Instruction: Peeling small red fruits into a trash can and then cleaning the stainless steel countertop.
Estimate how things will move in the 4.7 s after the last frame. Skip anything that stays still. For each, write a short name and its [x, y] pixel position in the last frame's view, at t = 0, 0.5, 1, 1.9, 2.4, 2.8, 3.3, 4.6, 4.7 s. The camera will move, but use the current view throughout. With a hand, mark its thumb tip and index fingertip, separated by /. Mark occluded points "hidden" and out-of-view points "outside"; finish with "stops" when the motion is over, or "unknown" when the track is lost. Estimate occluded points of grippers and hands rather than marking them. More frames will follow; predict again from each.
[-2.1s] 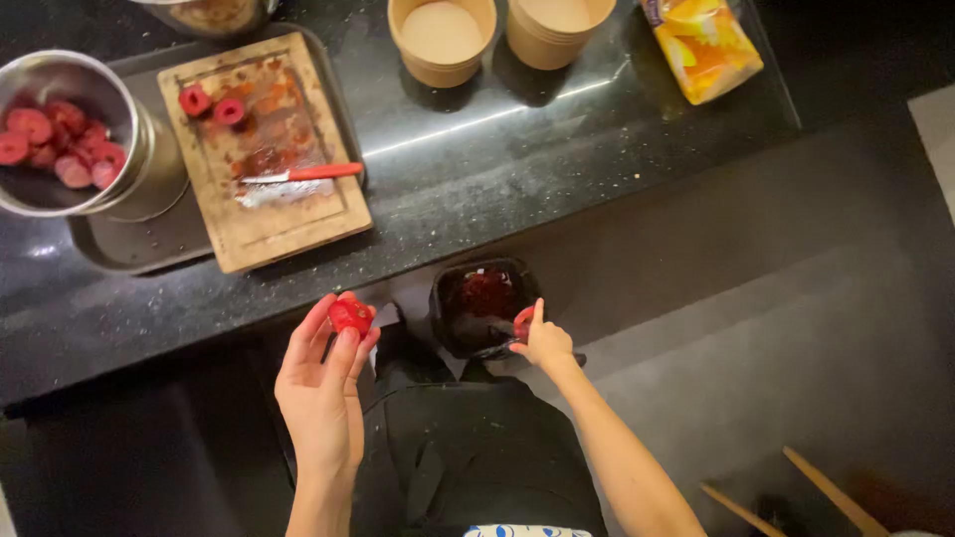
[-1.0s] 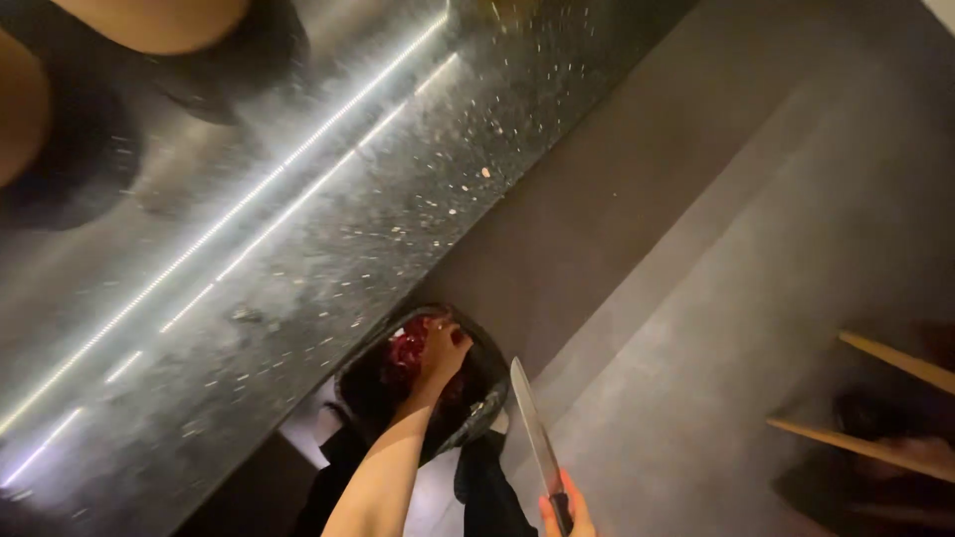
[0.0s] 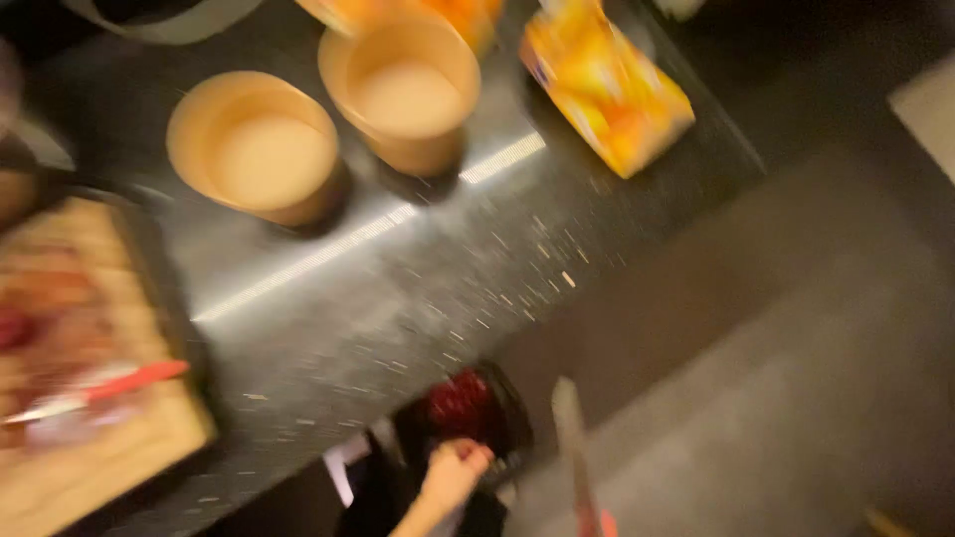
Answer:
large kitchen knife with black handle: [490, 399] [425, 290] [279, 309] outside outside outside outside outside outside
peeled red plum half: [467, 452] outside hidden hidden hidden hidden hidden hidden hidden
pitted red plum half: [9, 328] [9, 328] outside outside outside outside outside outside outside
left hand: [485, 455]/[480, 452] [9, 174]/outside [117, 301]/[125, 278] outside outside outside outside outside outside

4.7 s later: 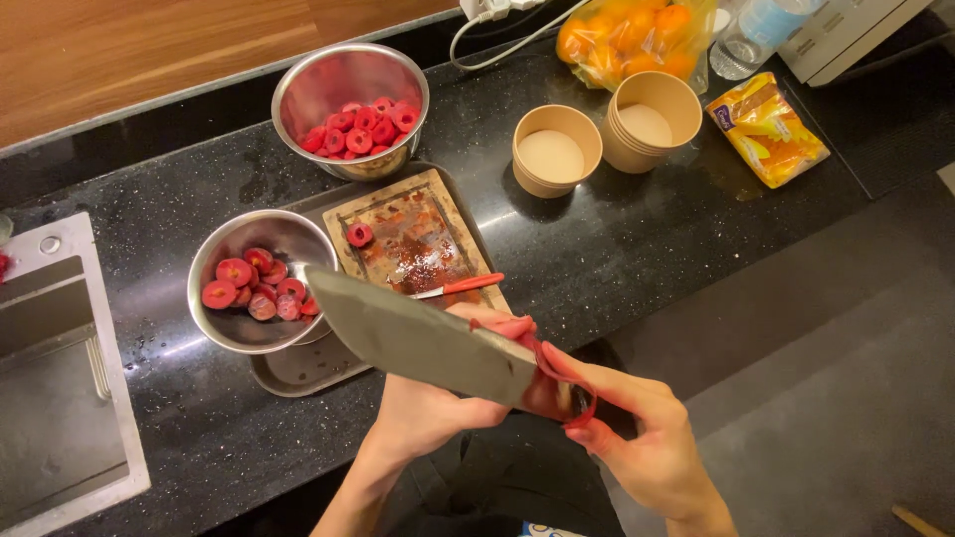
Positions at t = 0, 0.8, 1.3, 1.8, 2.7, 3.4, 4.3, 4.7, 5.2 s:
large kitchen knife with black handle: [442, 346] [431, 360] [434, 358] [426, 371] [455, 335] [428, 363] [589, 365] [701, 372] [750, 391]
pitted red plum half: [521, 337] [520, 342] [523, 348] [523, 351] [528, 360] [521, 346] [673, 382] [794, 390] [829, 386]
left hand: [512, 398]/[513, 324] [521, 398]/[519, 325] [500, 407]/[514, 330] [513, 385]/[520, 329] [521, 401]/[525, 361] [523, 390]/[522, 325] [658, 432]/[673, 367] [785, 445]/[793, 380] [834, 428]/[810, 372]
right hand: [561, 431]/[562, 349] [548, 438]/[552, 343] [558, 447]/[553, 352] [547, 434]/[554, 350] [572, 435]/[555, 360] [548, 436]/[559, 354] [688, 463]/[707, 392] [807, 472]/[814, 398] [863, 465]/[871, 384]

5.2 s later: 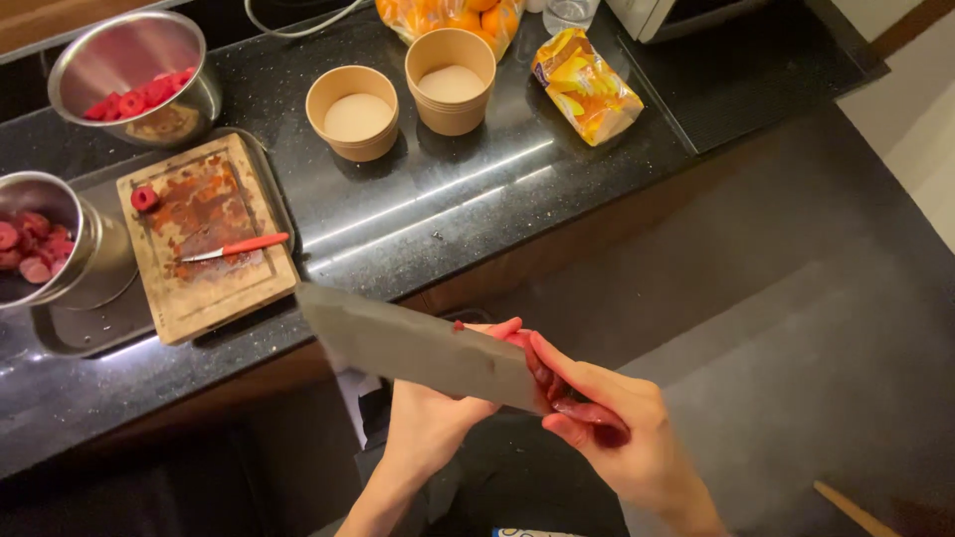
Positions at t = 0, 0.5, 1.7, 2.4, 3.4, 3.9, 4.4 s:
large kitchen knife with black handle: [433, 351] [418, 387] [429, 330] [423, 331] [491, 372] [392, 370] [363, 372]
pitted red plum half: [516, 343] [502, 352] [499, 343] [481, 384] [363, 384] [434, 352] [433, 356]
left hand: [509, 384]/[505, 330] [487, 368]/[502, 331] [502, 387]/[499, 351] [494, 400]/[485, 344] [363, 403]/[354, 363] [420, 372]/[423, 335] [439, 388]/[427, 343]
right hand: [542, 420]/[549, 339] [537, 425]/[529, 351] [538, 407]/[528, 338] [529, 409]/[521, 341] [495, 390]/[519, 360] [488, 421]/[481, 350] [460, 430]/[458, 352]

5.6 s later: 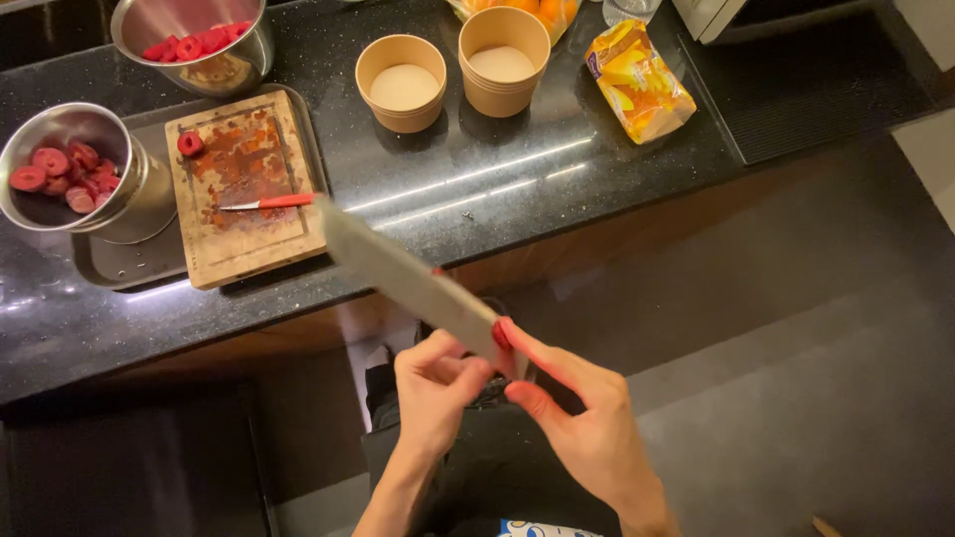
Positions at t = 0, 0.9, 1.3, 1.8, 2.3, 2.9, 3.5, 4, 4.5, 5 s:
large kitchen knife with black handle: [430, 295] [565, 271] [487, 220] [434, 229] [366, 169] [196, 199] [391, 265] [414, 317] [393, 366] [405, 371]
pitted red plum half: [480, 346] [273, 294] [102, 119] [231, 72] hidden hidden hidden hidden hidden hidden
pitted red plum half: [189, 143] [189, 143] [189, 143] hidden hidden [301, 230] [460, 294] [478, 330] [475, 339] [474, 350]
left hand: [489, 361]/[490, 328] [281, 300]/[273, 278] [145, 117]/[116, 96] [266, 85]/[248, 73] [256, 175]/[259, 164] [264, 253]/[269, 201] [449, 333]/[432, 265] [477, 378]/[467, 322] [475, 377]/[453, 331] [463, 385]/[458, 347]
right hand: [507, 386]/[515, 318] [559, 328]/[565, 325] [466, 287]/[480, 274] [414, 277]/[430, 263] [346, 247]/[368, 222] [248, 285]/[286, 228] [462, 366]/[477, 294] [525, 399]/[503, 326] [500, 428]/[506, 339] [515, 438]/[503, 352]

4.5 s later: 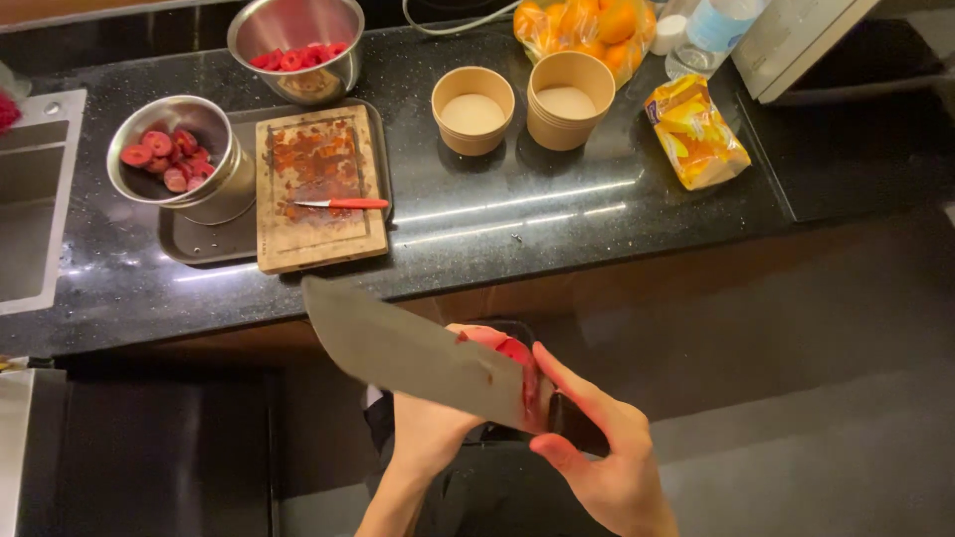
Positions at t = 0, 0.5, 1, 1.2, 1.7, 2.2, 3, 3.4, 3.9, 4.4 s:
large kitchen knife with black handle: [433, 362] [443, 369] [434, 346] [418, 368] [414, 364] [433, 349] [429, 378] [428, 349] [413, 359] [419, 358]
pitted red plum half: [512, 354] [507, 366] [512, 354] [503, 354] [492, 358] [491, 370] [491, 367] [498, 361] [488, 357] [497, 364]
left hand: [510, 387]/[493, 341] [497, 394]/[496, 355] [503, 400]/[495, 333] [506, 390]/[493, 339] [486, 407]/[488, 341] [486, 408]/[497, 351] [482, 415]/[488, 346] [493, 408]/[498, 334] [494, 396]/[489, 326] [483, 409]/[496, 336]
right hand: [530, 440]/[545, 354] [544, 452]/[540, 367] [527, 440]/[539, 360] [517, 442]/[533, 354] [517, 442]/[522, 362] [532, 430]/[527, 360] [529, 445]/[526, 364] [529, 430]/[532, 357] [524, 429]/[522, 349] [531, 441]/[527, 354]

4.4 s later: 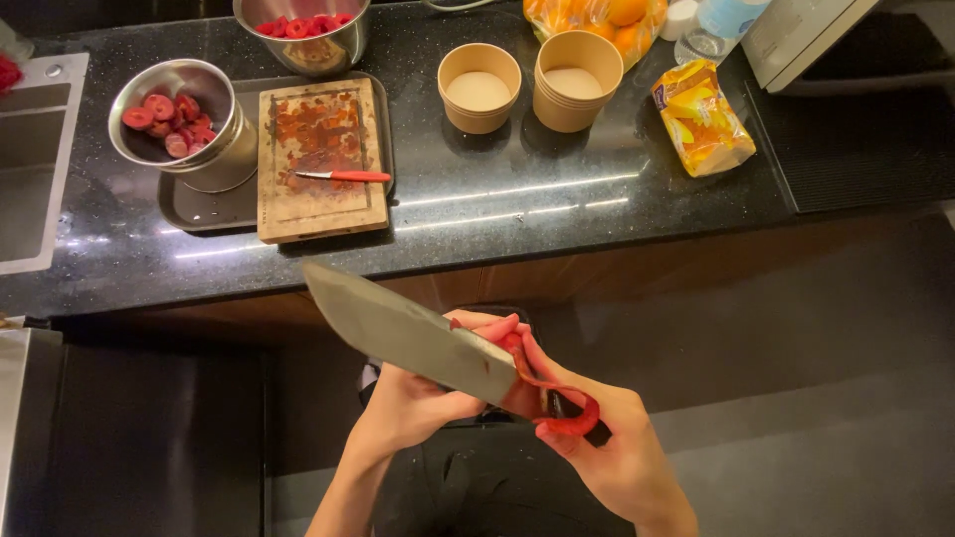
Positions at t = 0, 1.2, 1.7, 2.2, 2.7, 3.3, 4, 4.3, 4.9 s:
large kitchen knife with black handle: [427, 343] [416, 343] [418, 338] [428, 330] [430, 332] [441, 326] [432, 325] [425, 324] [546, 248]
pitted red plum half: [509, 346] [500, 345] [496, 349] [512, 338] [514, 339] [527, 338] [520, 338] [521, 346] [466, 344]
left hand: [489, 395]/[505, 324] [497, 376]/[496, 329] [482, 387]/[494, 326] [500, 364]/[511, 317] [505, 377]/[505, 319] [506, 384]/[515, 328] [511, 377]/[510, 325] [511, 388]/[510, 345] [462, 357]/[459, 318]
right hand: [535, 429]/[535, 344] [512, 419]/[526, 338] [519, 425]/[522, 344] [531, 413]/[536, 341] [527, 417]/[537, 342] [536, 418]/[549, 341] [529, 411]/[543, 340] [530, 416]/[546, 338] [573, 333]/[552, 304]

